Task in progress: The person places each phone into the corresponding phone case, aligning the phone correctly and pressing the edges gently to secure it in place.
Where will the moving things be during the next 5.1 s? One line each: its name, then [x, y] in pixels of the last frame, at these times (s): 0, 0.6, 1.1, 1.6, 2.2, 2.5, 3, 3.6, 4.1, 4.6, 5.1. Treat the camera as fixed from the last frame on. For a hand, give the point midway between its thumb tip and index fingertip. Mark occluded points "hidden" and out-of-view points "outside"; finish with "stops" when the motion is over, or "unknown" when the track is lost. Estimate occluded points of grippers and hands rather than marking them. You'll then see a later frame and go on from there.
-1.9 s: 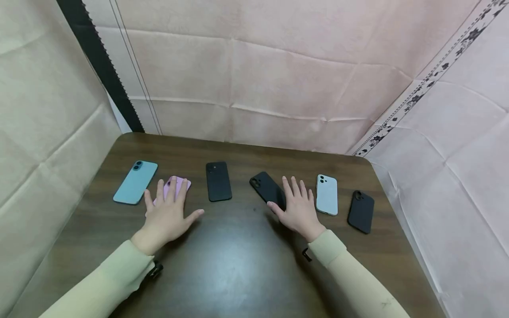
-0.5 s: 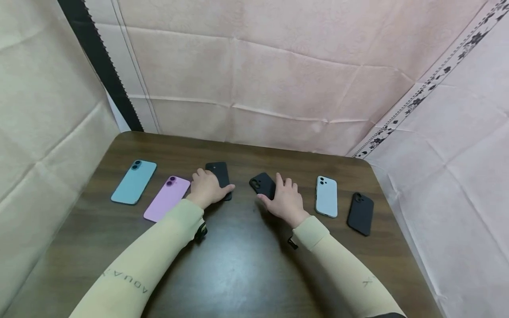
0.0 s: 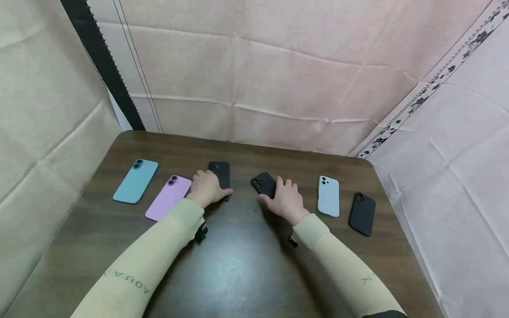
right hand: [268, 186] [267, 187] [266, 186] [267, 187] [267, 190] [266, 190] [267, 188] [270, 188] [277, 186] [278, 185] [277, 179]

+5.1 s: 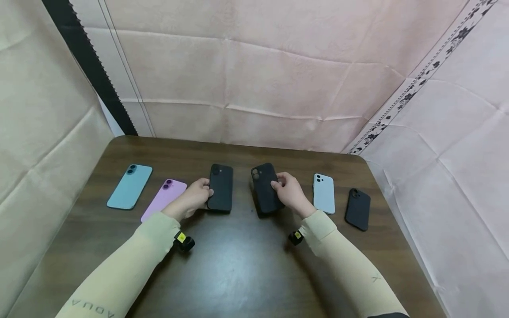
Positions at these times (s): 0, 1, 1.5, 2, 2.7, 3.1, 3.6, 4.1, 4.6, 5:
black phone: [220, 187] [232, 186] [232, 186] [230, 186] [239, 187] [240, 188] hidden hidden hidden hidden
black phone case: [267, 187] [251, 182] [247, 185] [246, 184] [242, 185] [241, 186] stops
left hand: [212, 186] [226, 185] [228, 186] [227, 186] [229, 184] [233, 186] stops
right hand: [271, 178] [256, 176] [251, 179] [253, 178] [249, 179] [249, 180] [249, 180] [247, 183] [246, 185] [246, 186]

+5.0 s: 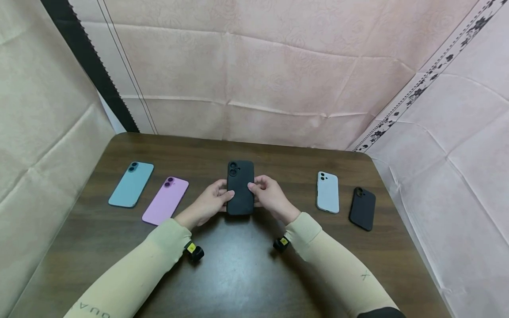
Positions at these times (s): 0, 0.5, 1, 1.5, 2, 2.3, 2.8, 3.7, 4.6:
black phone case: [240, 187] [242, 189] [244, 192] [243, 193] [246, 195] [246, 195] [249, 199] stops
right hand: [248, 185] [250, 184] [253, 175] [253, 174] [254, 173] [255, 173] [251, 172] [250, 173] [247, 174]

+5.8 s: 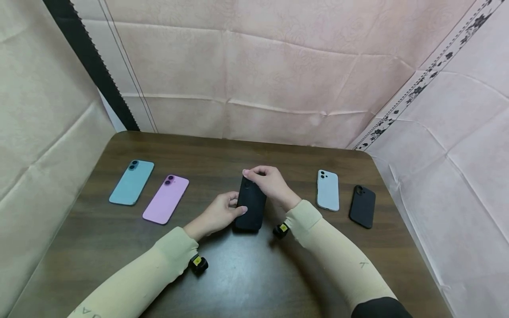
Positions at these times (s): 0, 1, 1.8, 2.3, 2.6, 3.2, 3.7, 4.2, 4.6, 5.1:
black phone case: [251, 201] [253, 198] [251, 196] [244, 186] [242, 184] [243, 179] [245, 177] [241, 182] [238, 183] [236, 184]
left hand: [246, 203] [248, 211] [246, 208] [240, 199] [238, 199] [237, 196] [237, 196] [231, 184] [226, 183] [223, 181]
right hand: [243, 174] [248, 169] [248, 167] [249, 182] [249, 189] [250, 185] [251, 183] [248, 186] [245, 194] [243, 198]

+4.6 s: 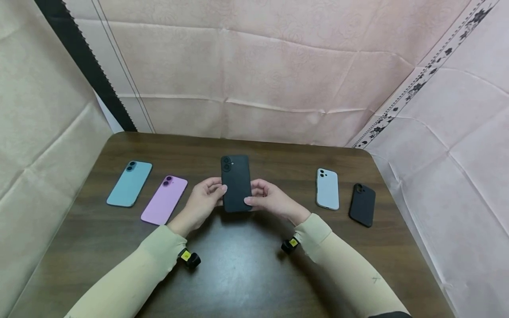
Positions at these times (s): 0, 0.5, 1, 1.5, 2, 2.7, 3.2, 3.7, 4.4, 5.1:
black phone case: [236, 183] [234, 184] [235, 189] [236, 199] [236, 201] stops
left hand: [224, 183] [221, 181] [223, 187] [224, 195] [224, 198] [226, 200] [228, 202] [228, 202] [227, 201] [218, 193]
right hand: [244, 194] [242, 199] [245, 187] [244, 195] [245, 198] [244, 201] [244, 202] [244, 202] [244, 203] [255, 192]

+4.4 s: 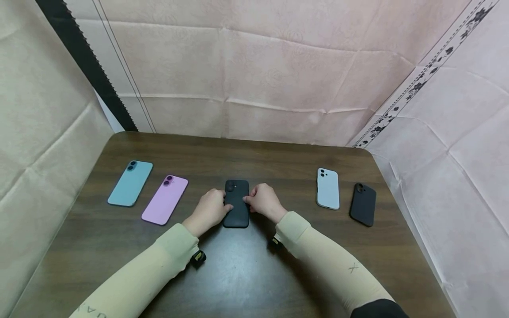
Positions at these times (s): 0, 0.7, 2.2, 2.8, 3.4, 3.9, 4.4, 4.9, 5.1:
pink phone: [165, 200] [165, 200] [166, 200] [167, 200] [169, 197] [171, 196] [172, 196] [181, 192] [186, 192]
left hand: [227, 201] [219, 193] [168, 193] [167, 197] [167, 195] [168, 194] [168, 188] [176, 184] [182, 183]
right hand: [245, 202] [255, 192] [318, 179] [321, 180] [322, 182] stops

